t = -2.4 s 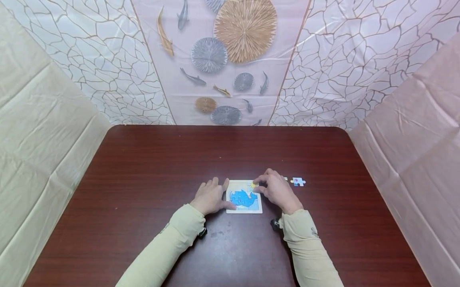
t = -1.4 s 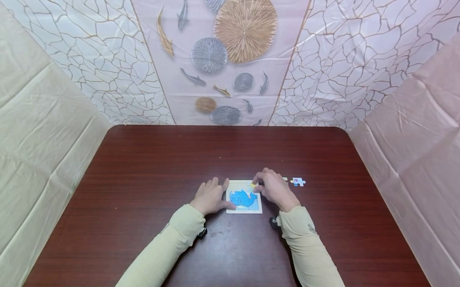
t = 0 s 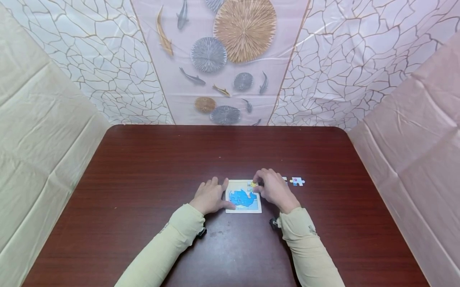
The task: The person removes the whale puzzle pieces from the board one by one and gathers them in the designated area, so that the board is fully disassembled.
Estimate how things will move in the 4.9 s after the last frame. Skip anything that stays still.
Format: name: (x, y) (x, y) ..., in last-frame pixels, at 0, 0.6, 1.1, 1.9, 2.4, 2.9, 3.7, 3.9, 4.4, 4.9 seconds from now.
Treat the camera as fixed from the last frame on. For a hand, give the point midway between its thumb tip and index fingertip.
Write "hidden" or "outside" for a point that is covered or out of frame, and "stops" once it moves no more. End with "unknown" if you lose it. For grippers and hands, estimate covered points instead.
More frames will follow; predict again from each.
puzzle piece with yellow sun: (252, 185) (253, 186) (254, 186) (285, 171) (308, 173) (317, 180) (312, 181) stops
right hand: (258, 186) (259, 186) (258, 187) (290, 169) (312, 170) (320, 176) (317, 177) stops

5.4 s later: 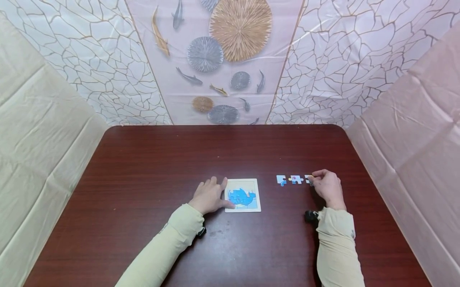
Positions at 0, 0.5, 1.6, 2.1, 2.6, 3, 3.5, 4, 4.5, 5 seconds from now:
right hand: (315, 176) (315, 176) (261, 177) (240, 188) (239, 192) stops

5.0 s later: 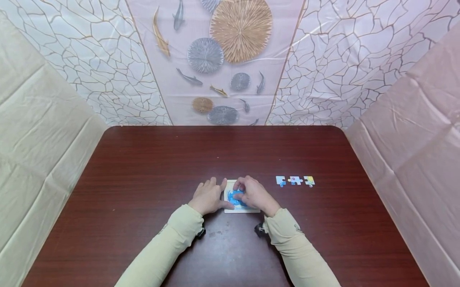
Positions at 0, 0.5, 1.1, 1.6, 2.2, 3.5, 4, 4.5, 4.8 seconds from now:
blue whale-head puzzle piece: (232, 195) (233, 194) (235, 198) (239, 196) (272, 191) (285, 195) stops
right hand: (239, 193) (239, 193) (241, 197) (247, 196) (278, 190) (292, 192) stops

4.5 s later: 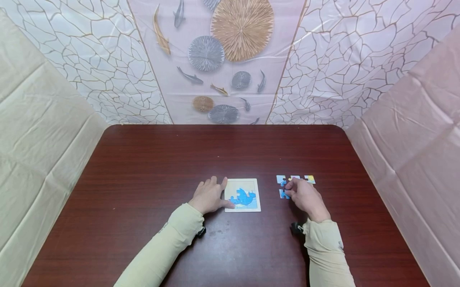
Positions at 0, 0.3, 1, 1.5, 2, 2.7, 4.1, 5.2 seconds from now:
right hand: (291, 190) (290, 190) (291, 190) (291, 189) (277, 183) (252, 187) (246, 192) (246, 192)

